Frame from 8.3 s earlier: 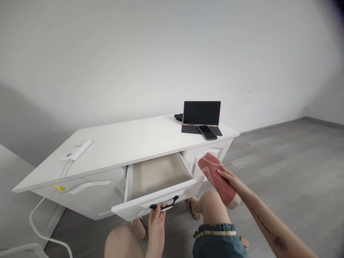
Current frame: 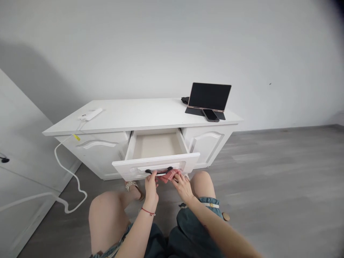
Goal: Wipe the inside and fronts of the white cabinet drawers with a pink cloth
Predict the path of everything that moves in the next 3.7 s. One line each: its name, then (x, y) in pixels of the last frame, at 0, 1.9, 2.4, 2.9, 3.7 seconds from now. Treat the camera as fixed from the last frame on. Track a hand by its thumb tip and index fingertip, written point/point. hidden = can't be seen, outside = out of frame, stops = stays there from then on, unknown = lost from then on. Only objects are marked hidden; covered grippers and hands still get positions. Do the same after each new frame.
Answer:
pink patterned cloth: (171, 176) (201, 156) hidden hidden (202, 165)
white drawer with black handle: (157, 165) (155, 165) (155, 149) (155, 141) (154, 139)
left hand: (156, 170)/(154, 175) (158, 168)/(154, 171) (157, 150)/(153, 154) (157, 139)/(153, 143) (154, 161)/(152, 161)
right hand: (174, 181)/(169, 178) (195, 165)/(197, 159) unknown

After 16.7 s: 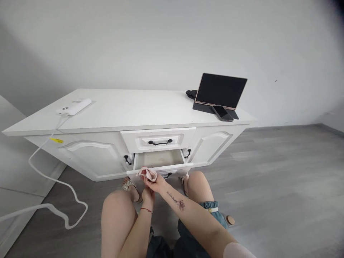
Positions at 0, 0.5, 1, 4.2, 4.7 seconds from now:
pink patterned cloth: hidden (177, 167) (216, 163) (189, 174) (204, 174)
white drawer with black handle: (161, 169) (158, 173) (159, 166) (175, 153) (175, 153)
left hand: (150, 184)/(149, 180) (159, 178)/(157, 178) (159, 172)/(156, 174) (166, 180)/(149, 172) (185, 175)/(184, 159)

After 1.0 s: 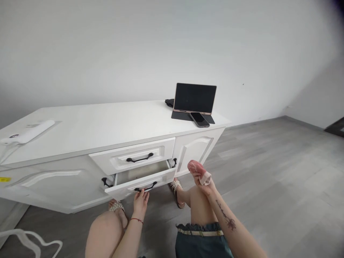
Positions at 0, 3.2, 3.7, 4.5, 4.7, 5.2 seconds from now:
pink patterned cloth: (199, 172) (163, 198) (171, 201) (165, 211) (173, 239) (194, 223)
white drawer with black handle: (144, 183) (147, 176) stops
left hand: (144, 191)/(141, 194) (139, 209)/(124, 198) (153, 205)/(154, 183) (137, 176)/(146, 163) (135, 180)/(146, 168) (139, 165)/(138, 162)
right hand: (197, 169)/(196, 166) (163, 181)/(159, 178) (168, 171)/(163, 169) (197, 236)/(183, 198) (175, 257)/(160, 184) (189, 203)/(184, 202)

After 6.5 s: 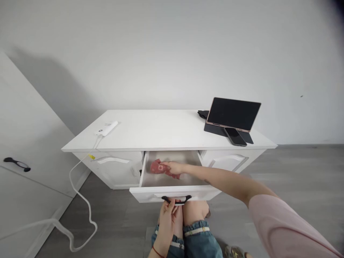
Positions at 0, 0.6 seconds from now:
pink patterned cloth: (163, 168) (155, 184)
left hand: (174, 199)/(174, 200) (175, 202)/(171, 207)
right hand: (170, 174)/(160, 168) (163, 187)/(154, 187)

